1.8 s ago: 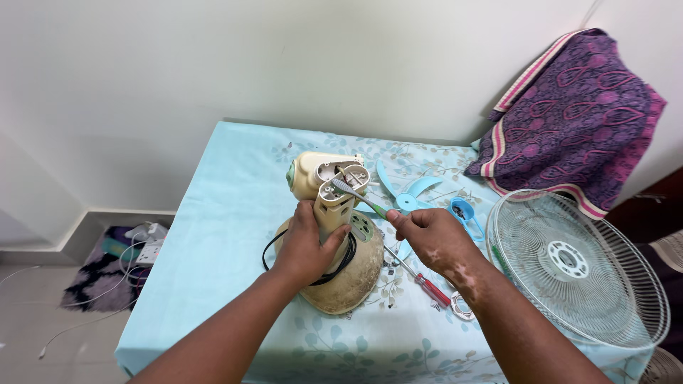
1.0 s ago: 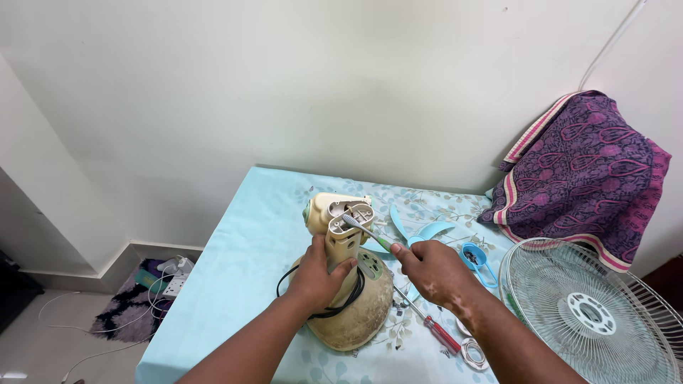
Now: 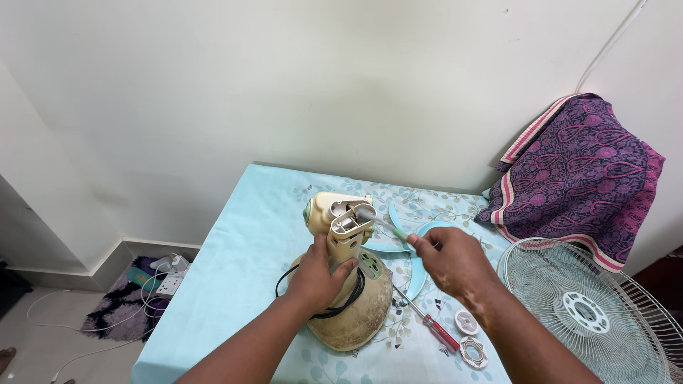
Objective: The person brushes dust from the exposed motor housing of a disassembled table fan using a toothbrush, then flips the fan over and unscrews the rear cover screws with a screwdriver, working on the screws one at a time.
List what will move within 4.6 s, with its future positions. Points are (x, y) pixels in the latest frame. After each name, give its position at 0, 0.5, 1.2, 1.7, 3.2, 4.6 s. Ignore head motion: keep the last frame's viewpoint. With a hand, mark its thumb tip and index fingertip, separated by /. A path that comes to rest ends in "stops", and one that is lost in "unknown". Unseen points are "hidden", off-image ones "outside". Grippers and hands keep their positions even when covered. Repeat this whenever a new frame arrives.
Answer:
cream and green table fan body: (344, 272) (340, 269) (338, 266) (330, 257) (314, 194) (322, 210)
green toothbrush: (398, 233) (390, 231) (391, 230) (384, 230) (434, 201) (436, 218)
left hand: (355, 263)/(331, 246) (352, 261)/(328, 242) (313, 176)/(328, 215) (317, 184)/(317, 197) (343, 196)/(310, 133) (342, 211)/(309, 147)
right hand: (408, 238)/(419, 263) (404, 236)/(414, 260) (403, 239)/(414, 264) (395, 240)/(406, 265) (441, 218)/(443, 242) (446, 236)/(448, 260)

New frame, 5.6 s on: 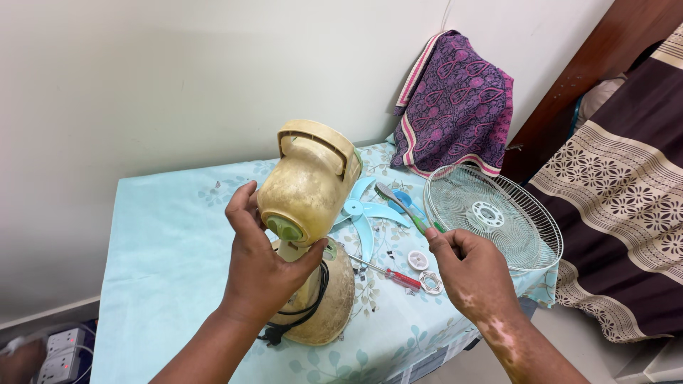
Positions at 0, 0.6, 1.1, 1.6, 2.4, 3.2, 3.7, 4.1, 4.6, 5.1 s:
cream and green table fan body: (305, 240) (318, 235) (323, 230) (330, 219) (330, 217) (307, 200) (312, 221) (310, 219) (310, 233) (311, 238)
green toothbrush: (412, 215) (423, 240) (454, 254) (445, 245) stops
left hand: (324, 243)/(257, 182) (333, 237)/(309, 218) (346, 228)/(303, 217) (358, 209)/(325, 210) (357, 210)/(325, 185) (329, 180)/(316, 179) (297, 165)/(303, 184) (291, 175)/(296, 179) (293, 189)/(300, 198) (294, 184)/(302, 203)
right hand: (429, 233)/(432, 259) (438, 253)/(445, 274) (460, 266)/(471, 271) (455, 258)/(466, 253) (427, 253)/(441, 249) (413, 262)/(425, 259) (406, 261)/(418, 265) (405, 267)/(417, 273) (391, 259)/(400, 267) (389, 258)/(399, 266)

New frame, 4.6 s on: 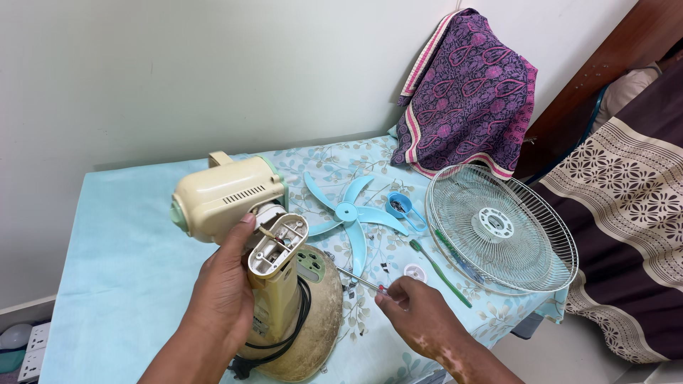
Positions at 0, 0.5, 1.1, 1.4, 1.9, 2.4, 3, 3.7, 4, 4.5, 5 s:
cream and green table fan body: (271, 272) (274, 277) (274, 281) (272, 283) (271, 286) (269, 280) (270, 259) (284, 251) (279, 219) (290, 228) (342, 255)
left hand: (247, 218)/(264, 222) (251, 210)/(268, 227) (232, 245)/(270, 239) (276, 273)/(267, 256) (305, 291)/(268, 268) (296, 277)/(267, 261) (254, 213)/(249, 216) (222, 184)/(258, 200) (242, 142)/(281, 156) (238, 177)/(272, 191) (282, 209)/(323, 227)
right hand: (377, 297)/(389, 303) (375, 296)/(388, 302) (378, 301)/(389, 304) (376, 304)/(388, 305) (370, 306)/(382, 307) (377, 307)/(389, 307) (368, 288)/(372, 281) (360, 237)/(353, 219) (362, 209)/(352, 193) (363, 220)/(353, 199) (430, 238)/(411, 221)

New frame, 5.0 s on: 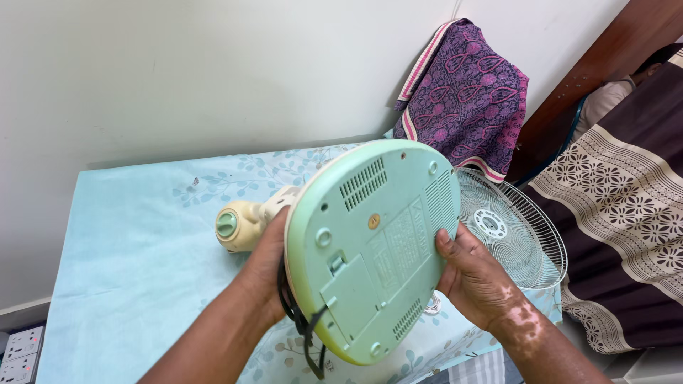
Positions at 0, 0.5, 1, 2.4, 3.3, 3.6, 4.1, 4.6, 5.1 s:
cream and green table fan body: (357, 247) (367, 263) (353, 272) (275, 253) (268, 230) (263, 213) (240, 206) (249, 224) (265, 237)
left hand: (302, 200)/(339, 220) (268, 221)/(313, 239) (234, 216)/(241, 234) (154, 174)/(189, 197) (209, 162)/(198, 175) (202, 146)/(207, 169) (178, 144)/(183, 164) (182, 165)/(180, 181) (197, 174)/(188, 197)
right hand: (444, 230)/(421, 216) (461, 238)/(437, 225) (447, 244)/(421, 234) (328, 205)/(330, 220) (320, 181)/(329, 201) (309, 160)/(323, 185) (281, 147)/(295, 177) (296, 171)/(311, 190) (359, 177)/(338, 203)

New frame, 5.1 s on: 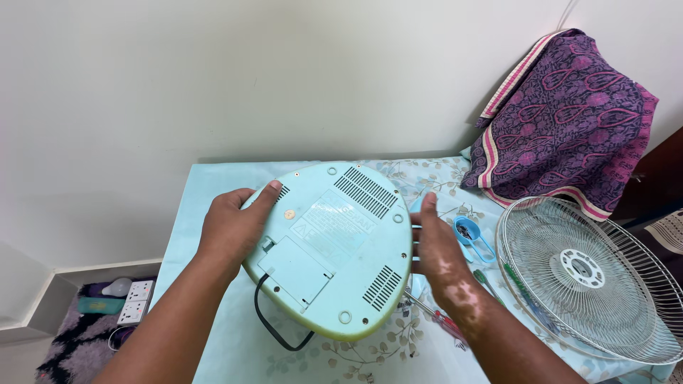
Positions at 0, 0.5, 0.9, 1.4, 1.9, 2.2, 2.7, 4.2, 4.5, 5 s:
cream and green table fan body: (329, 250) (332, 250) (332, 249) (332, 244) (332, 231) (329, 226) (329, 219) (329, 217) (329, 212) (329, 209)
red-handled screwdriver: (437, 316) (437, 316) (435, 315) (447, 233) (467, 104) (417, 86) (380, 86) (370, 85) stops
left hand: (278, 186)/(269, 203) (285, 184)/(271, 202) (286, 183)/(271, 198) (278, 181)/(261, 186) (337, 172)/(335, 158) (342, 170)/(351, 153) (343, 161)/(347, 148) (342, 155)/(346, 149) (351, 148)/(346, 147) (355, 138)/(345, 135)
right hand: (430, 203)/(405, 225) (451, 320)/(458, 310) (440, 325)/(442, 315) (446, 231)/(465, 221) (476, 85)/(494, 60) (420, 72)/(451, 12) (378, 73)/(398, 22) (361, 51)/(376, 27) (364, 41)/(374, 32) (368, 40)/(371, 33)

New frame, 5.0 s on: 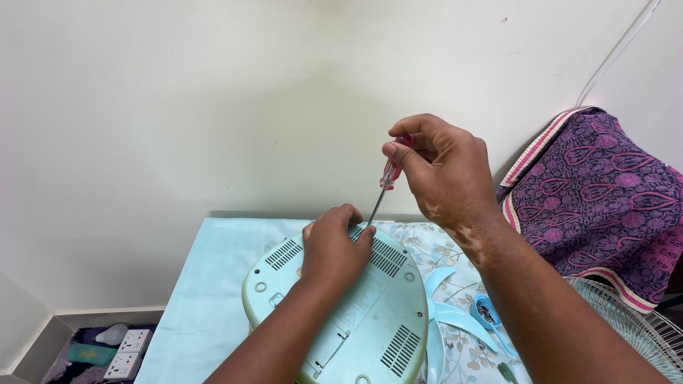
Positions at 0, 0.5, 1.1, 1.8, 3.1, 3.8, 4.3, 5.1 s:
red-handled screwdriver: (387, 180) (387, 182) (380, 176) (392, 180) (380, 179) (371, 180) (376, 182) (379, 183)
left hand: (369, 231)/(359, 225) (366, 232)/(372, 218) (375, 221)/(371, 231) (376, 223)/(372, 231) (370, 219)/(368, 220) (369, 221)/(364, 226) (370, 217)/(366, 219) (368, 217)/(367, 214)
right hand: (388, 148)/(391, 139) (392, 155)/(383, 136) (373, 150)/(395, 125) (385, 135)/(410, 132) (387, 136)/(401, 141) (365, 139)/(385, 146) (381, 139)/(379, 134) (389, 145)/(389, 136)

